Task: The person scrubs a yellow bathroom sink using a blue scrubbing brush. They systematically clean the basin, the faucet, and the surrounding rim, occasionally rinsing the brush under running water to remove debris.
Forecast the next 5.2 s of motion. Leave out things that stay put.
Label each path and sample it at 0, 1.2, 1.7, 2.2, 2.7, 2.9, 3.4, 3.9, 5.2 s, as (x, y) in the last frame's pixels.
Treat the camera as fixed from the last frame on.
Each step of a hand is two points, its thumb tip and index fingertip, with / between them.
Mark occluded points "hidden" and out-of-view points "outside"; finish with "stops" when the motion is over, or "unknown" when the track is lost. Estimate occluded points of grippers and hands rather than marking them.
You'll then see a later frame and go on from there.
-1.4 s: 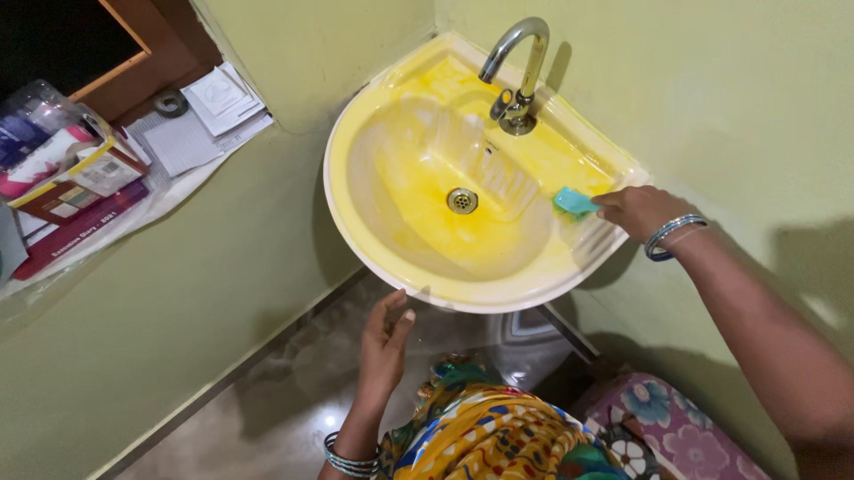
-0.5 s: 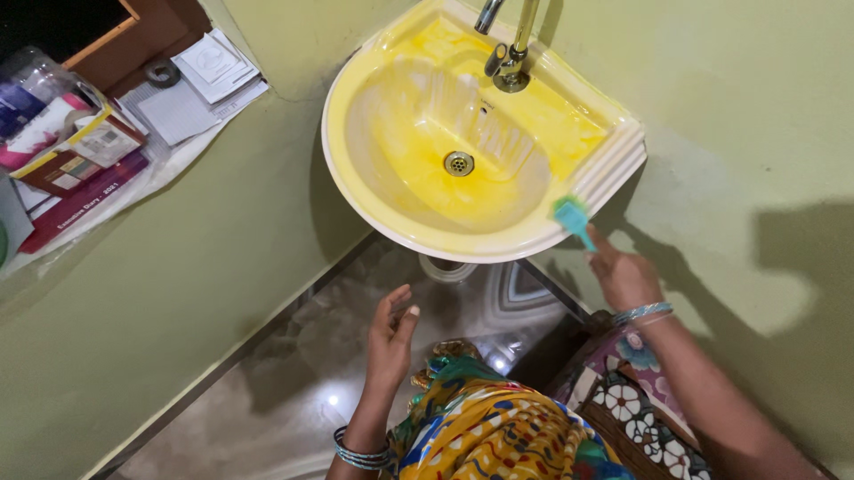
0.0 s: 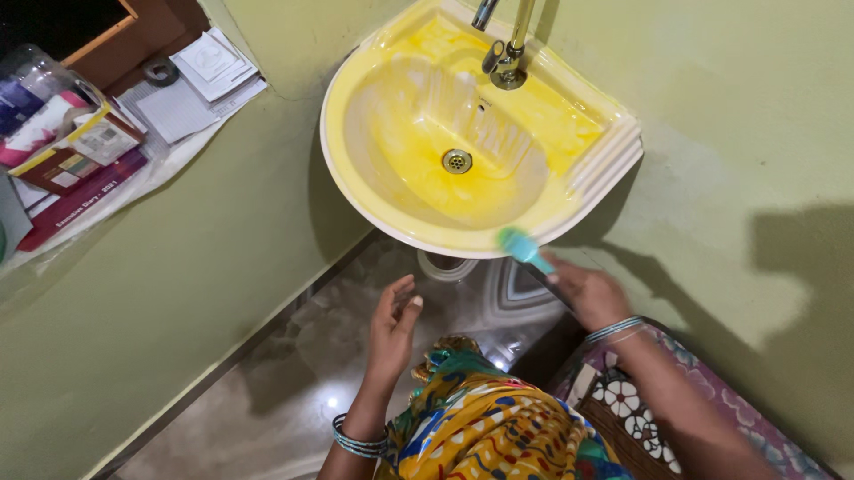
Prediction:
blue scrubbing brush with green bristles: (527, 253) (415, 240) (600, 226) (618, 203) (662, 142) (635, 150) (521, 217) (443, 188) (396, 101)
left hand: (417, 300)/(409, 277) (376, 317)/(367, 293) (398, 309)/(393, 284) (433, 307)/(431, 284) (449, 315)/(446, 293) (455, 316)/(451, 293) (434, 288)/(430, 269) (399, 235)/(393, 218) (372, 188)/(367, 178)
right hand: (547, 278)/(544, 255) (435, 259)/(428, 240) (609, 250)/(614, 228) (635, 226)/(628, 209) (677, 155)/(670, 141) (648, 168)/(643, 151) (551, 228)/(537, 209) (459, 195)/(453, 187) (412, 113)/(407, 106)

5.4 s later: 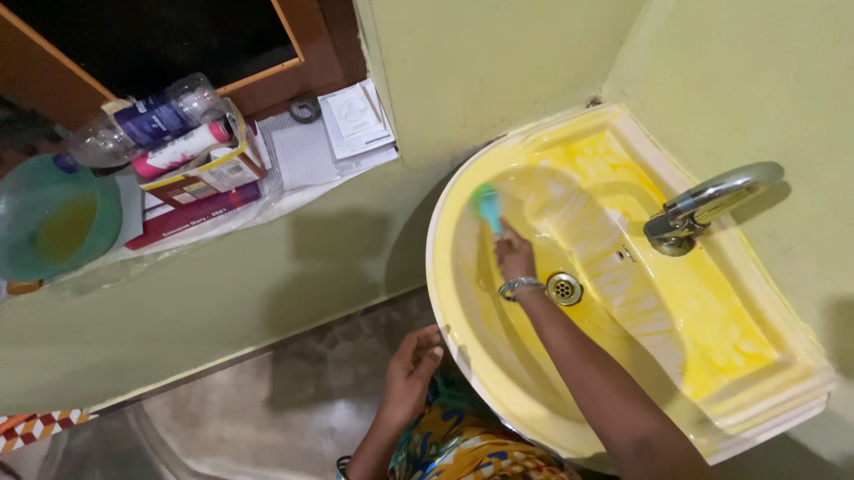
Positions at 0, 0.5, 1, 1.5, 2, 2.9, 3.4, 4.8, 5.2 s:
blue scrubbing brush with green bristles: (492, 213) (475, 247) (550, 212) (543, 180) (484, 264) (496, 272) (501, 217) (583, 233) (606, 235)
left hand: (437, 350)/(435, 330) (442, 341)/(441, 321) (428, 343)/(428, 322) (427, 344)/(427, 324) (424, 348)/(423, 329) (421, 349)/(419, 329) (418, 344)/(417, 325) (428, 345)/(427, 324) (426, 362)/(425, 340)
right hand: (498, 240)/(501, 223) (493, 270)/(487, 256) (551, 230)/(558, 230) (538, 201)/(537, 202) (506, 276)/(500, 279) (518, 274)/(517, 285) (518, 226)/(515, 228) (580, 255)/(590, 257) (600, 259)/(612, 263)

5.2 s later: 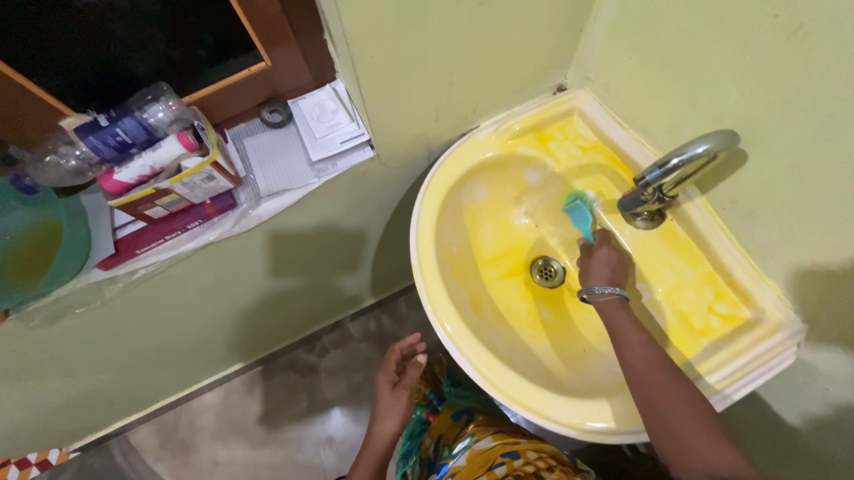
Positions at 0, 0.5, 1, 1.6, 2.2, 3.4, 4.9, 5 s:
blue scrubbing brush with green bristles: (583, 220) (596, 220) (552, 233) (482, 278) (522, 292) (523, 224) (539, 328) (513, 312)
left hand: (419, 357)/(416, 337) (425, 363)/(422, 343) (413, 368)/(410, 348) (387, 376)/(384, 356) (416, 365)/(413, 346) (407, 356)/(403, 337) (415, 346)/(412, 329) (415, 346)/(411, 329)
right hand: (579, 244)/(591, 246) (586, 241)/(591, 247) (550, 246)/(560, 248) (497, 284)/(499, 294) (537, 297)/(539, 298) (532, 237)/(536, 236) (556, 322)/(561, 319) (525, 298)/(526, 302)

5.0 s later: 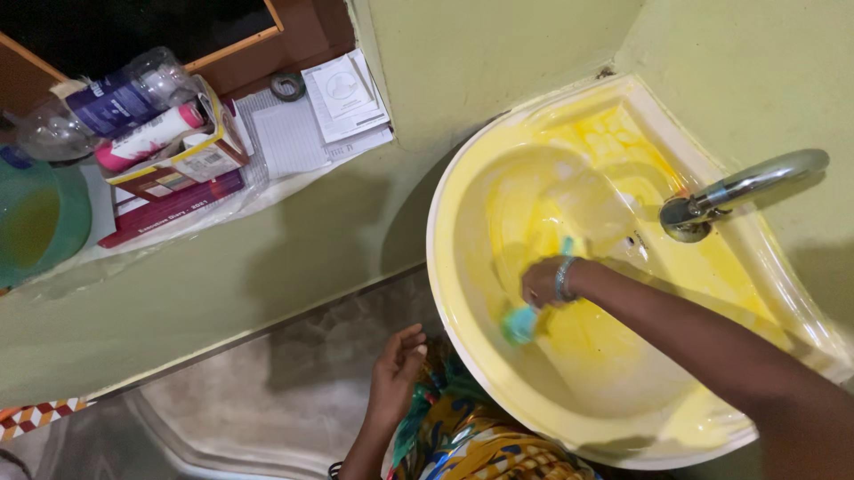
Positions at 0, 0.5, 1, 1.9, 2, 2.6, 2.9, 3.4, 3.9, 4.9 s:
blue scrubbing brush with green bristles: (526, 317) (558, 219) (615, 322) (609, 347) (562, 347) (584, 380) (468, 275) (548, 366) (488, 313) (554, 364)
left hand: (421, 348)/(418, 328) (412, 348)/(409, 327) (414, 357)/(412, 336) (409, 372)/(405, 351) (409, 373)/(407, 349) (411, 372)/(409, 348) (407, 365)/(406, 343) (395, 367)/(393, 346) (399, 369)/(396, 347) (403, 373)/(398, 352)
right hand: (541, 304)/(542, 309) (562, 232)/(567, 232) (634, 320)/(625, 308) (627, 341)/(633, 335) (586, 346)/(582, 340) (600, 379)/(595, 377) (475, 284)/(477, 283) (568, 367)/(558, 366) (504, 317)/(504, 326) (569, 367)/(582, 374)

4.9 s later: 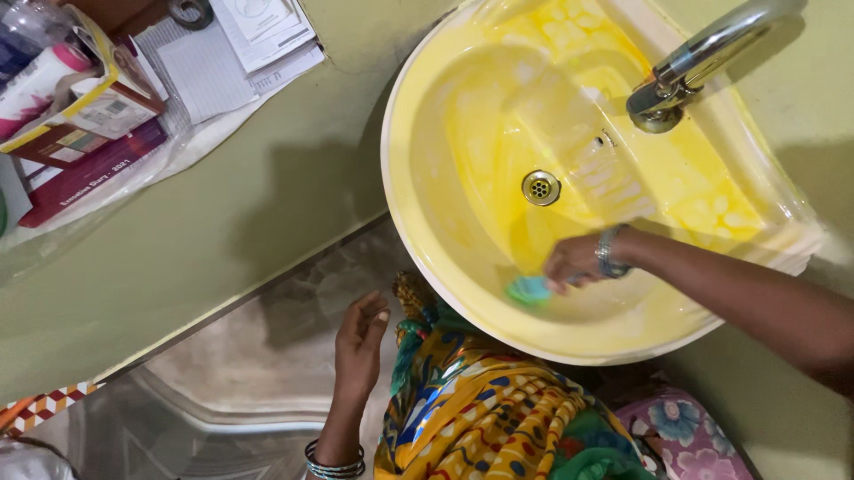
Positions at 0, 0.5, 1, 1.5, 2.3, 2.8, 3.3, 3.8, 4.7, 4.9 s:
blue scrubbing brush with green bristles: (538, 287) (455, 188) (464, 142) (515, 164) (477, 240) (514, 203) (552, 235) (585, 222) (644, 300) (574, 330)
left hand: (382, 314)/(377, 294) (388, 308)/(382, 285) (379, 313)/(371, 290) (379, 313)/(373, 290) (381, 324)/(375, 299) (384, 326)/(379, 301) (383, 327)/(376, 302) (374, 330)/(371, 304) (374, 298)/(378, 275) (382, 302)/(387, 279)
right hand: (554, 287)/(567, 293) (464, 192)/(468, 196) (469, 150)/(471, 164) (517, 172)/(516, 162) (491, 246)/(476, 234) (524, 206)/(513, 193) (566, 225)/(541, 224) (599, 225)/(595, 222) (659, 302)/(658, 295) (588, 338)/(585, 331)

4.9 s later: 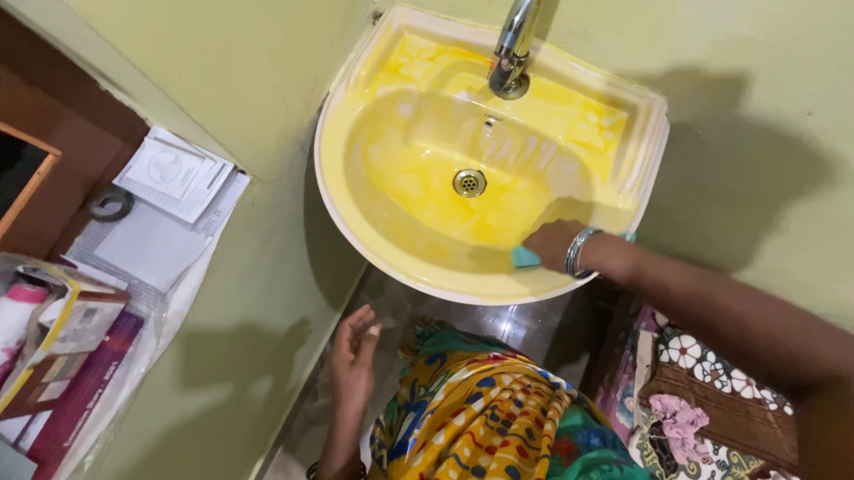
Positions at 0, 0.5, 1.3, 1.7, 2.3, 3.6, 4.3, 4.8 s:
blue scrubbing brush with green bristles: (530, 256) (587, 158) (582, 221) (472, 250) (549, 205) (414, 243) (426, 222) (513, 222)
left hand: (373, 328)/(365, 309) (377, 324)/(372, 305) (363, 267)/(359, 249) (342, 185)/(346, 167) (386, 145)/(399, 132) (369, 101)/(386, 86) (363, 104)/(381, 87) (365, 105)/(383, 92)
right hand: (543, 253)/(537, 252) (606, 169)/(590, 151) (610, 223)/(606, 219) (492, 275)/(485, 265) (539, 248)/(555, 223) (412, 256)/(418, 259) (429, 235)/(430, 238) (505, 240)/(513, 236)

